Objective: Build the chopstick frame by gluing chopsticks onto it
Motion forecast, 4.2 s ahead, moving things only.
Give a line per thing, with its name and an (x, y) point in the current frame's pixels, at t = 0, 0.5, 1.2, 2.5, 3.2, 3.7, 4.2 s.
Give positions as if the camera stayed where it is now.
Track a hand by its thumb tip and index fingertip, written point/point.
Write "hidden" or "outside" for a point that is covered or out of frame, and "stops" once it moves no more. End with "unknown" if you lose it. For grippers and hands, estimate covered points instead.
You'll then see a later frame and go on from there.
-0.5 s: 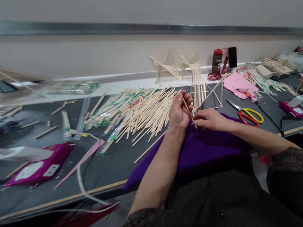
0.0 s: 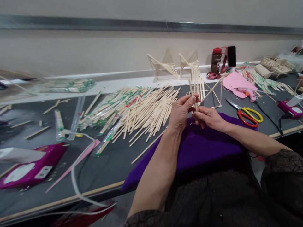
wooden chopstick: (193, 98) (176, 98) (171, 92) (220, 95) (221, 100) (213, 111) (214, 111)
short chopstick piece: (198, 100) (190, 108) (190, 108) hidden hidden hidden hidden
left hand: (198, 96)/(198, 97) (176, 90)/(178, 93) (173, 87)/(175, 91) (217, 112)/(213, 113) (218, 120)/(216, 119) (219, 118)/(214, 118) (219, 117)/(217, 117)
right hand: (193, 113)/(194, 118) (195, 119)/(196, 120) (181, 132)/(187, 121) (221, 86)/(219, 92) (225, 83)/(223, 83) (218, 93)/(216, 88) (251, 97)/(250, 97)

